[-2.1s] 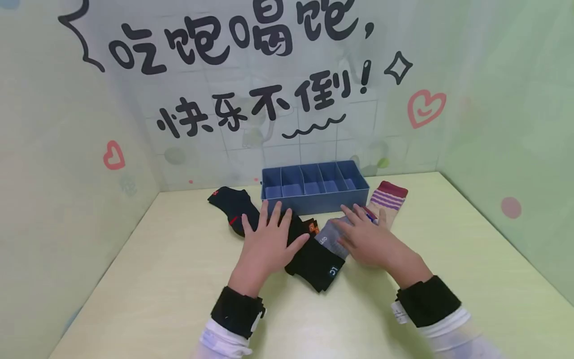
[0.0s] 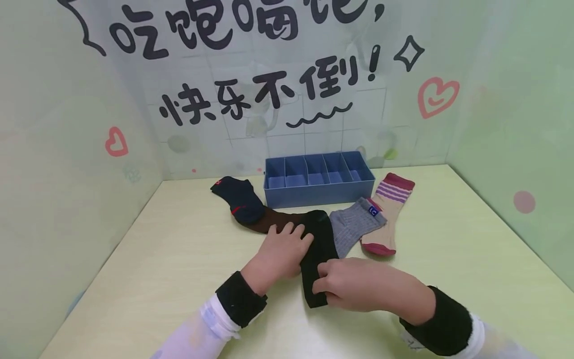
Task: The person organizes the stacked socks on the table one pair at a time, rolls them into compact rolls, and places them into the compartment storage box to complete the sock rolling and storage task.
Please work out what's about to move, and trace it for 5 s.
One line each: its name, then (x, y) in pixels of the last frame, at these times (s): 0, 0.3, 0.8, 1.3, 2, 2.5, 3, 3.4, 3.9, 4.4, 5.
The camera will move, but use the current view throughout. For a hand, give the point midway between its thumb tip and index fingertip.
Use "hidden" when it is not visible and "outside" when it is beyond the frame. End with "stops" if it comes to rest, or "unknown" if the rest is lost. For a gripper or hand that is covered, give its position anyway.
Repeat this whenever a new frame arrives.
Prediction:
left hand: (301, 250) (304, 277) (319, 302) (309, 290) (305, 288) (305, 289) (305, 282) (310, 295) (312, 288) (307, 282) (308, 277)
right hand: (317, 295) (321, 300) (322, 297) (324, 293) (324, 291) (332, 298) (325, 292) (324, 288) (326, 287) (324, 280) (327, 282)

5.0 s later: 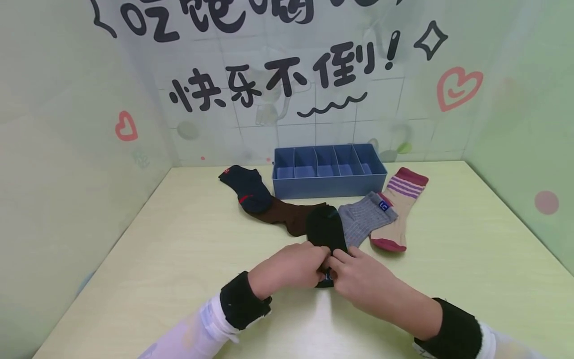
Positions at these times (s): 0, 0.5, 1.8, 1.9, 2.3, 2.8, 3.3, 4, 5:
black pair of socks: (329, 239) (331, 243) (332, 248) (332, 248) (334, 249) (334, 249) (334, 248) (335, 249) (330, 253)
left hand: (315, 271) (316, 285) (318, 282) (316, 282) (318, 290) (317, 284) (314, 281) (317, 282) (311, 279)
right hand: (334, 276) (337, 281) (338, 284) (337, 285) (337, 289) (335, 284) (336, 286) (330, 279) (328, 282)

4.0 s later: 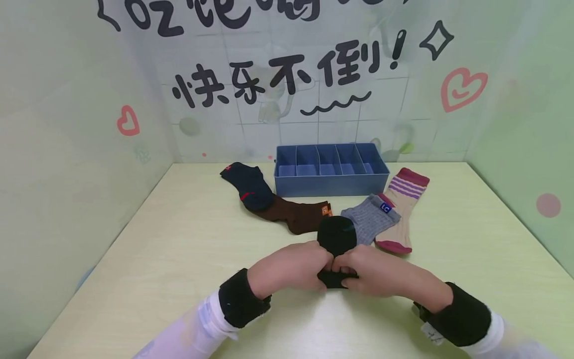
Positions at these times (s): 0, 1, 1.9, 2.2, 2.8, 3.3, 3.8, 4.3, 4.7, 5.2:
black pair of socks: (337, 247) (332, 252) (336, 257) (335, 262) (334, 268) (336, 269) (333, 267) (334, 266) (336, 266) (335, 271)
right hand: (333, 278) (330, 280) (332, 284) (334, 287) (336, 292) (336, 294) (334, 290) (339, 282) (342, 287) (338, 287)

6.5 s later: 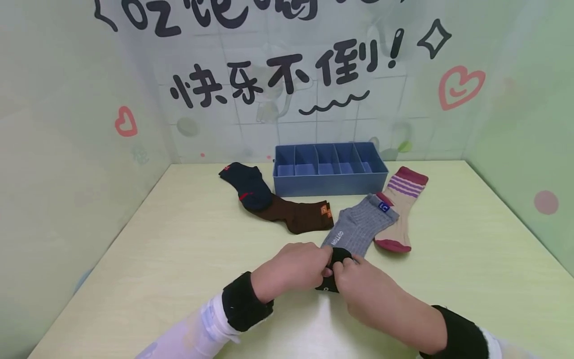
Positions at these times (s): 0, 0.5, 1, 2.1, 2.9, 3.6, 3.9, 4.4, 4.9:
black pair of socks: (333, 268) (336, 269) (336, 261) (339, 242) (363, 150) (366, 158) (367, 161) (370, 167) (370, 167)
gray pair of socks: (354, 230) (354, 230) (354, 230) (354, 230) (354, 230) (354, 230) (355, 232) (346, 237) (337, 249)
left hand: (319, 269) (321, 277) (321, 260) (326, 229) (330, 264) (330, 266) (325, 263) (307, 259) (294, 243)
right hand: (339, 279) (339, 275) (338, 262) (336, 248) (359, 158) (349, 169) (350, 167) (357, 226) (354, 276)

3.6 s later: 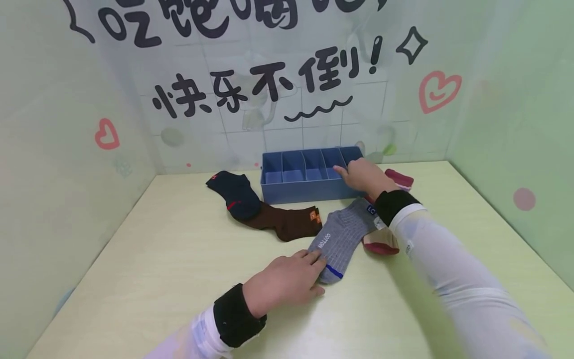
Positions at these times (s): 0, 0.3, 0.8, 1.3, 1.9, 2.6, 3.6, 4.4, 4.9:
gray pair of socks: (342, 238) (338, 238) (331, 243) (321, 256) (327, 263) (322, 257) (322, 260) stops
left hand: (320, 272) (315, 269) (297, 266) (283, 250) (307, 252) (311, 307) (311, 297) (320, 295) (315, 290)
right hand: (336, 173) (337, 172) (346, 230) (344, 281) (324, 313) (331, 298) (330, 303) (338, 291) (333, 299)

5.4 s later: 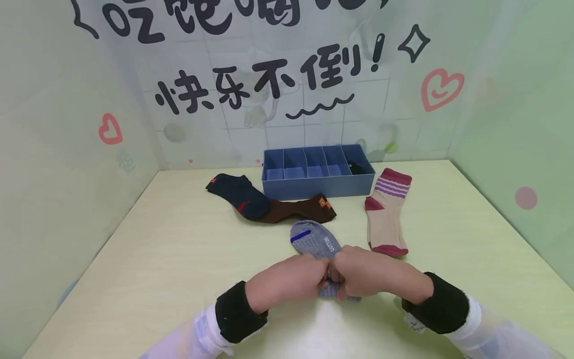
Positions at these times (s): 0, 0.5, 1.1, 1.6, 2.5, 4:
left hand: (319, 281) (319, 282) (316, 278) (315, 279) (321, 275) (314, 269)
right hand: (333, 290) (331, 284) (332, 282) (335, 279) (331, 277) (327, 266)

